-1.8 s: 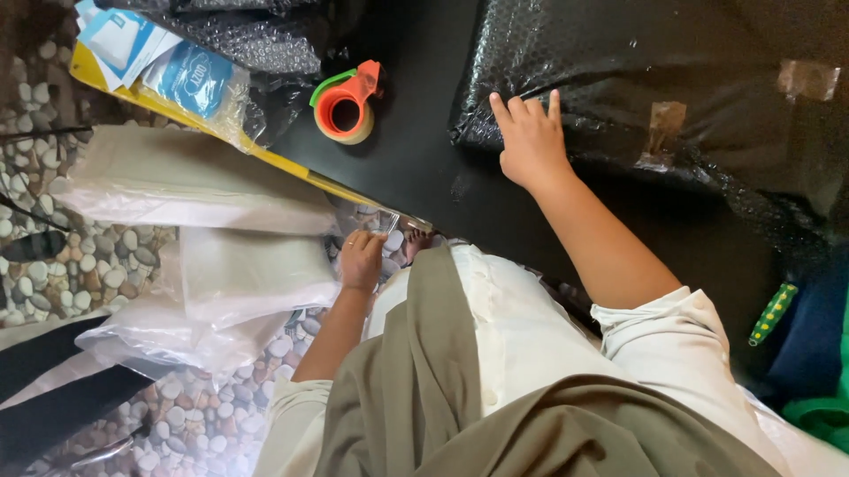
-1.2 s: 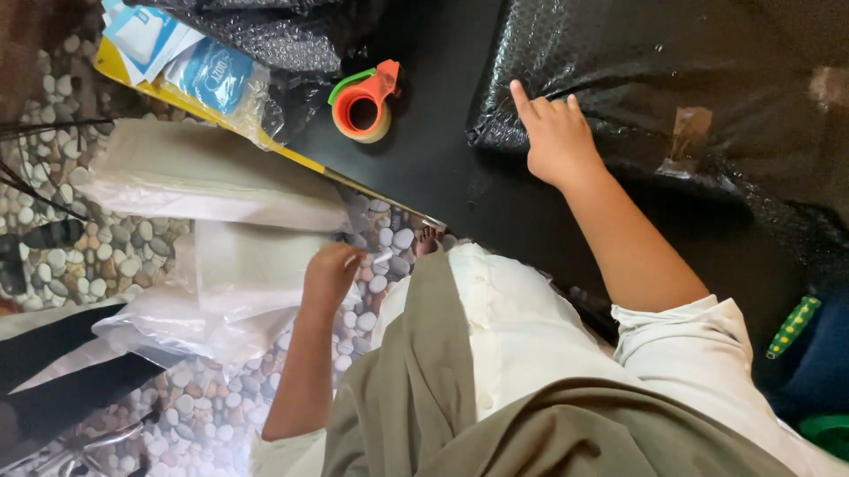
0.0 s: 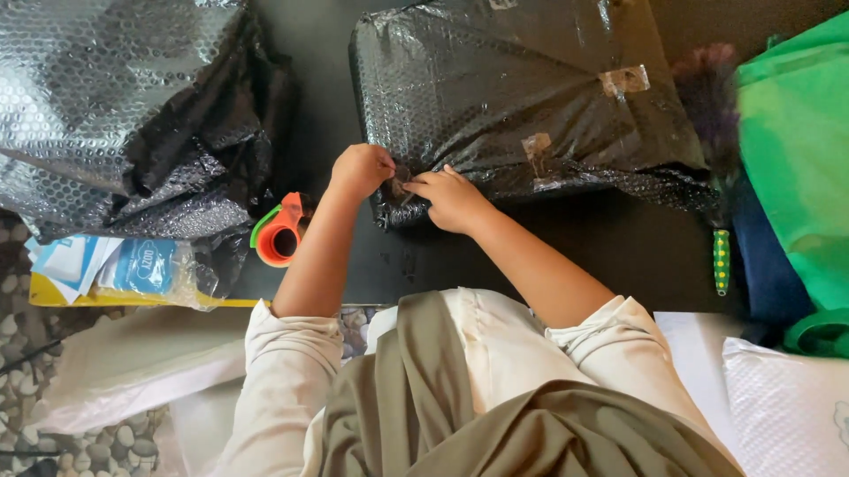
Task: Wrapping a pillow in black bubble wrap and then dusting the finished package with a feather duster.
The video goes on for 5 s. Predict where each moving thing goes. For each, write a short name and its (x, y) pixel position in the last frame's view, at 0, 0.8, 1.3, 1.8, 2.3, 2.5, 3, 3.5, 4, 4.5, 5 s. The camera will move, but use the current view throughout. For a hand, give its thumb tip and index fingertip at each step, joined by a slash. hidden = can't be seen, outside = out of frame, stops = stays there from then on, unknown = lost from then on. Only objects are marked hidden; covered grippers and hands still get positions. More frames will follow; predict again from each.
left hand: (391, 174)/(392, 168) (407, 185)/(403, 171) (427, 214)/(408, 167) (395, 189)/(388, 156) (573, 253)/(629, 218) (604, 227)/(632, 220) (592, 252)/(594, 258) (591, 245)/(587, 240) (599, 223)/(605, 211) (603, 213)/(599, 200) (605, 199)/(607, 180)
right hand: (435, 203)/(406, 185) (430, 218)/(411, 198) (574, 193)/(574, 168) (664, 171)/(669, 162) (659, 257)/(679, 229) (668, 238)/(665, 227) (623, 245)/(619, 218) (587, 245)/(591, 218) (609, 226)/(613, 223) (620, 209)/(632, 202) (615, 193)/(641, 188)

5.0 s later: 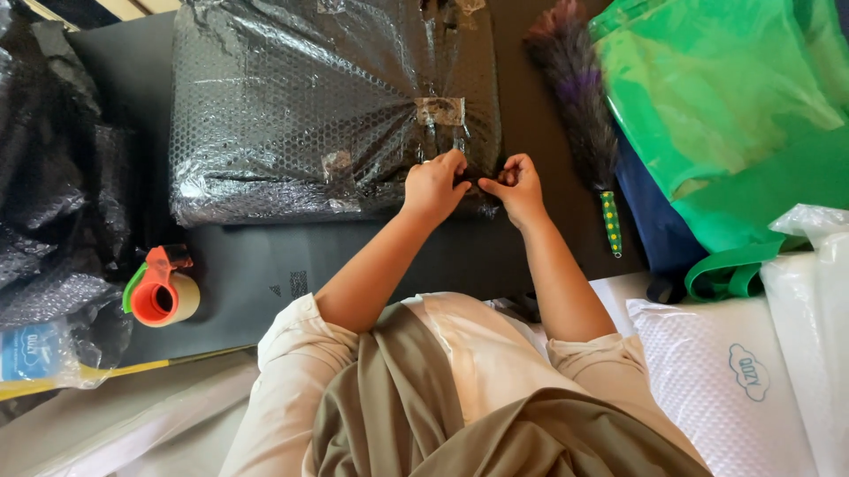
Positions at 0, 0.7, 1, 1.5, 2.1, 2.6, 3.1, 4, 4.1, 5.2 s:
pillow wrapped in black bubble wrap: (336, 103) (352, 143) (356, 146) (363, 143) (359, 144) (344, 135) (333, 104) (340, 86) stops
piece of clear tape: hidden (274, 342) (274, 342) (279, 347) (289, 384) (241, 366) (461, 215) (464, 169) (463, 170) (451, 175)
left hand: (467, 189)/(460, 170) (220, 336)/(209, 326) (265, 351)/(256, 336) (274, 353)/(280, 348) (299, 386)/(301, 384) (255, 391)/(255, 388) (450, 202)/(447, 197) (454, 165)/(454, 158) (453, 166)/(453, 159) (273, 130)/(248, 101)
right hand: (477, 181)/(504, 169) (478, 180)/(498, 162) (485, 177)/(502, 163) (485, 177)/(503, 161) (483, 176)/(500, 160) (480, 177)/(498, 160) (475, 177)/(494, 160) (470, 196)/(467, 173) (472, 202)/(472, 178) (581, 205)/(617, 175)

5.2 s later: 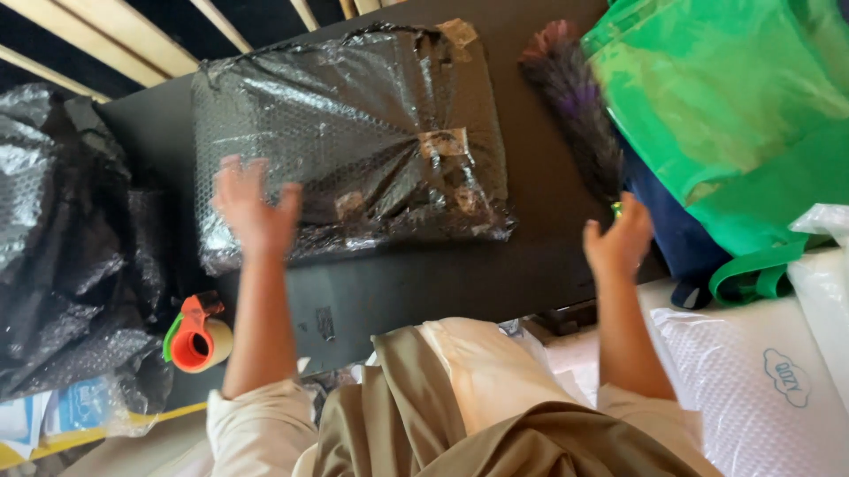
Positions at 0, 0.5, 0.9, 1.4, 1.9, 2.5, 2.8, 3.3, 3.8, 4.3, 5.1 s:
pillow wrapped in black bubble wrap: (352, 143) (354, 145) (353, 198) stops
feather duster with green and yellow handle: (584, 126) (540, 99) (542, 107) (265, 267) (235, 298) (234, 303) (253, 163) (345, 160) (354, 238) (355, 290) (465, 185)
left hand: (290, 186)/(265, 164) (213, 227)/(212, 239) (220, 303)/(228, 310) (256, 308)/(224, 287) (264, 308)/(249, 293) (265, 309)/(254, 325) (255, 307)/(220, 281) (299, 301)/(264, 267) (305, 288)/(261, 260) stops
right hand: (593, 223)/(626, 192) (519, 199)/(520, 192) (547, 224)/(553, 219) (375, 259)/(365, 242) (368, 274)/(358, 259) (369, 271)/(358, 253) (372, 228)/(366, 195) (475, 208)/(467, 185) (502, 235)/(489, 218) (512, 251)/(493, 234) (593, 221)/(586, 200)

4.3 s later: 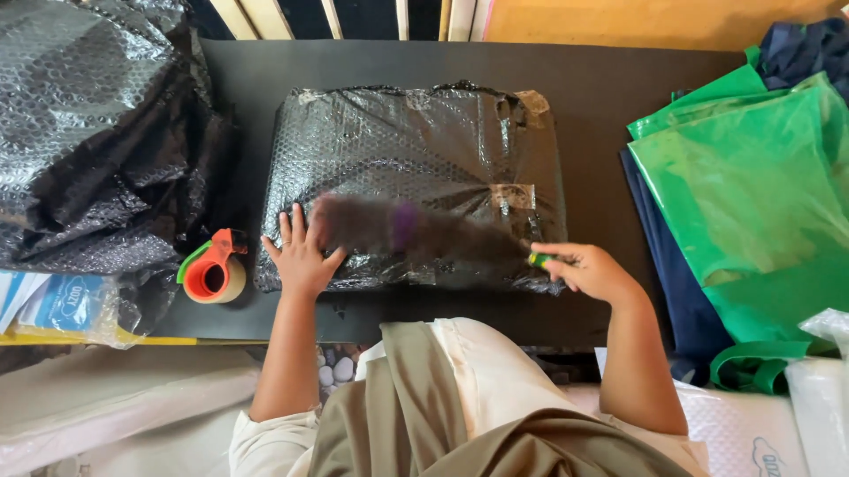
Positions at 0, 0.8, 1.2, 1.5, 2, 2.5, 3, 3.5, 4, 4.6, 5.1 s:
pillow wrapped in black bubble wrap: (415, 186) (415, 186) (415, 186) (415, 186) (415, 186) (417, 187) (418, 197) (413, 145) (428, 156) (427, 178) (419, 182)
feather duster with green and yellow handle: (435, 233) (562, 174) (523, 220) (575, 163) (529, 194) (624, 188) (626, 171) (626, 171) (626, 171) (606, 184) (355, 93)
left hand: (348, 247)/(318, 212) (349, 244)/(315, 209) (350, 242)/(316, 208) (350, 242)/(316, 208) (349, 243)/(316, 208) (260, 250)/(244, 243) (239, 279)/(227, 258) (254, 223)/(191, 185) (294, 190)/(266, 174) (303, 213)/(280, 205) (294, 217)/(280, 207)
right hand: (552, 264)/(538, 245) (626, 263)/(623, 244) (607, 285)/(595, 264) (620, 252)/(618, 232) (603, 267)/(599, 246) (619, 283)/(630, 269) (636, 242)/(613, 233) (548, 231)/(578, 181) (544, 199)/(567, 195) (615, 291)/(638, 279) (526, 228)/(523, 191)

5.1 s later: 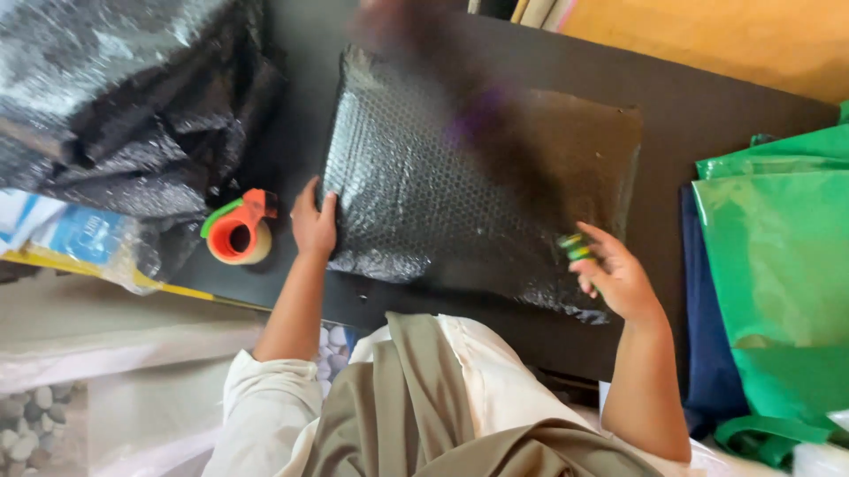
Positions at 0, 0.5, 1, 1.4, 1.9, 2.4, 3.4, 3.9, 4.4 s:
feather duster with green and yellow handle: (494, 139) (428, 73) (401, 83) (352, 190) (418, 198) (547, 124) (515, 201) (533, 273) (587, 203)
left hand: (331, 193)/(317, 178) (319, 197)/(317, 180) (367, 231)/(317, 188) (366, 232)/(331, 226) (363, 229)/(318, 189) stops
right hand: (579, 264)/(585, 225) (530, 184)/(527, 163) (518, 182)/(514, 160) (507, 222)/(494, 205) (563, 260)/(550, 240) (605, 245)/(606, 222) (610, 279)/(601, 259) (638, 339)/(621, 319) (653, 323)/(645, 299)

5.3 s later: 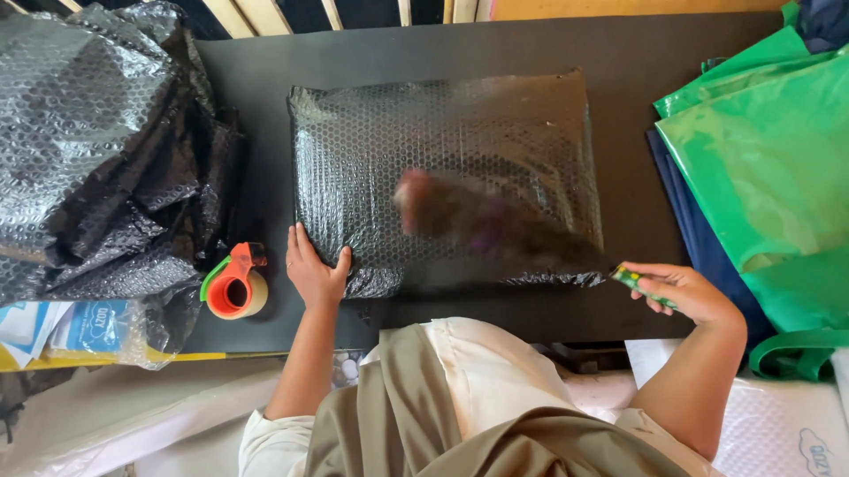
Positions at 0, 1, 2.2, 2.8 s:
pillow wrapped in black bubble wrap: (444, 186) (453, 202) outside outside
feather duster with green and yellow handle: (520, 233) (619, 133) hidden hidden
left hand: (344, 248)/(298, 224) (350, 270)/(319, 268) outside outside
right hand: (640, 282)/(623, 265) (574, 187)/(593, 169) outside outside

